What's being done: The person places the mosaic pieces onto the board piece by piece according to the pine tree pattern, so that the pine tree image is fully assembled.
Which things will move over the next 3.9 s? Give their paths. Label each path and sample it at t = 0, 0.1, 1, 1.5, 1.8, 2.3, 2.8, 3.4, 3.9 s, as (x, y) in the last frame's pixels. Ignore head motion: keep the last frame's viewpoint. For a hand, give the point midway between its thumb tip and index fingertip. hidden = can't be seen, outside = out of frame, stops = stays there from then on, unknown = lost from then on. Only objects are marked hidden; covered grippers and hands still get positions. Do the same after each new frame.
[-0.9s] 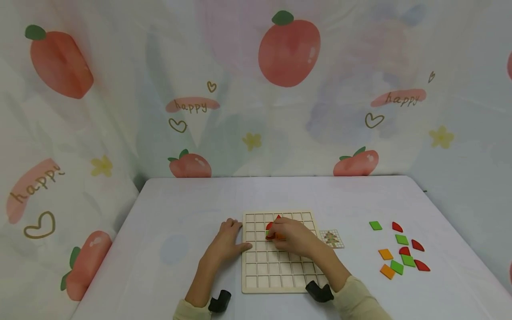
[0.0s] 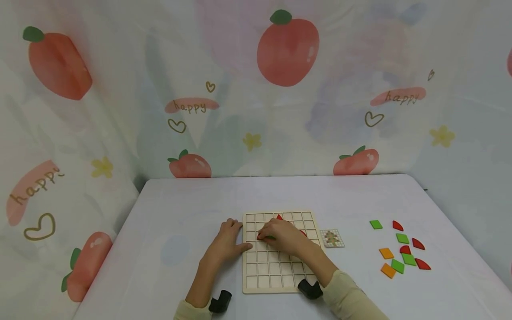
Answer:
right hand: (270, 240) (271, 240) (305, 238) (329, 231) (343, 225) (374, 220) (401, 222) (411, 233) (407, 236)

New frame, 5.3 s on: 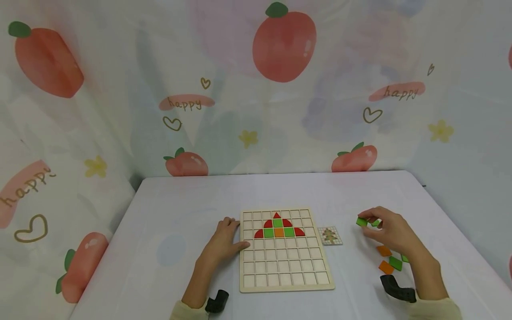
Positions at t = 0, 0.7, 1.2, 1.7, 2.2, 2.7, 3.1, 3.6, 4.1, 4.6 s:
green square mosaic piece: (362, 222) (342, 223) (326, 230) (305, 239) (286, 246) (284, 250) (280, 244) stops
right hand: (368, 224) (349, 225) (333, 230) (312, 241) (293, 247) (293, 246) (290, 249) (295, 244) (325, 222) (368, 210)

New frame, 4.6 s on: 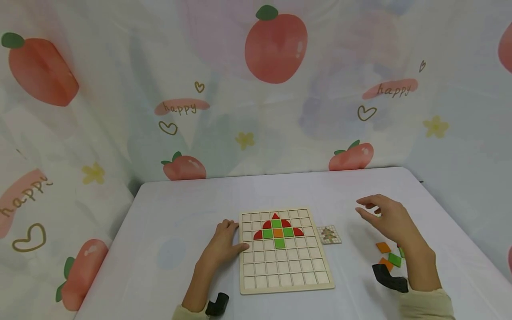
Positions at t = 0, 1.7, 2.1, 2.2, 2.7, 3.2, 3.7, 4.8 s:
red quarter-circle mosaic piece: hidden (414, 236) (413, 234) (412, 233) (395, 218) (374, 212) (347, 214) (297, 241)
right hand: (365, 208) (419, 233) (418, 233) (417, 231) (400, 219) (377, 213) (351, 215) (302, 243)

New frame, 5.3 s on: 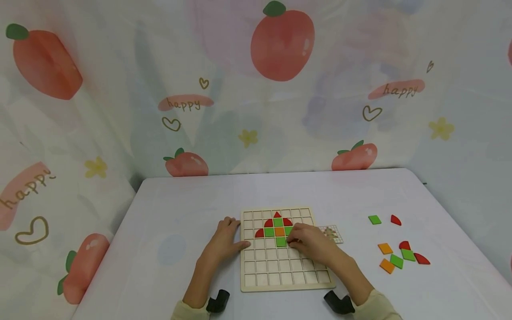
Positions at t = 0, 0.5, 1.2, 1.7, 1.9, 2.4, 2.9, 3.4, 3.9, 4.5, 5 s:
red quarter-circle mosaic piece: (404, 245) (404, 245) (404, 245) (404, 245) (404, 245) (404, 245) (405, 245) (404, 243) (395, 241) (363, 232) (336, 234)
green square mosaic piece: (408, 255) (408, 255) (408, 255) (408, 255) (408, 255) (408, 255) (408, 255) (413, 270) stops
right hand: (297, 244) (297, 243) (337, 218) (380, 212) (398, 215) (415, 231) (412, 243) (409, 245) (400, 243) (369, 236) (343, 236)

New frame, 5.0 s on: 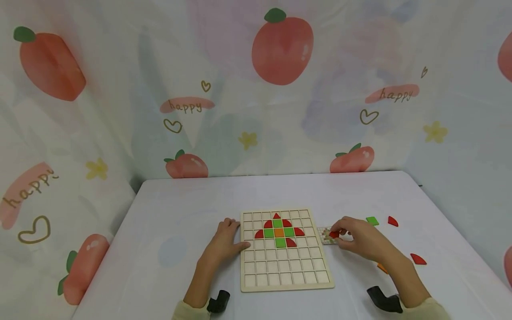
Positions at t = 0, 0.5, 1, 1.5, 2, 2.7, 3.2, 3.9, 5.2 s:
red quarter-circle mosaic piece: (334, 235) (310, 238) (287, 244) (271, 246) stops
right hand: (342, 237) (318, 240) (296, 245) (281, 247) (281, 247) (297, 245) (318, 244) (352, 241) (388, 250)

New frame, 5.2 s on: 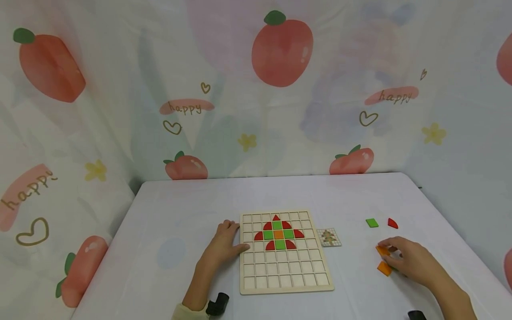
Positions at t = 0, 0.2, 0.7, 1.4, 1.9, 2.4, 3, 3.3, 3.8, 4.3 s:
orange square mosaic piece: (383, 251) (383, 250) (376, 248) (354, 245) (334, 246) (314, 252) (292, 256) (285, 257) stops
right hand: (388, 252) (387, 250) (381, 250) (358, 248) (338, 248) (319, 252) (298, 258) (292, 260) (287, 259) (304, 257)

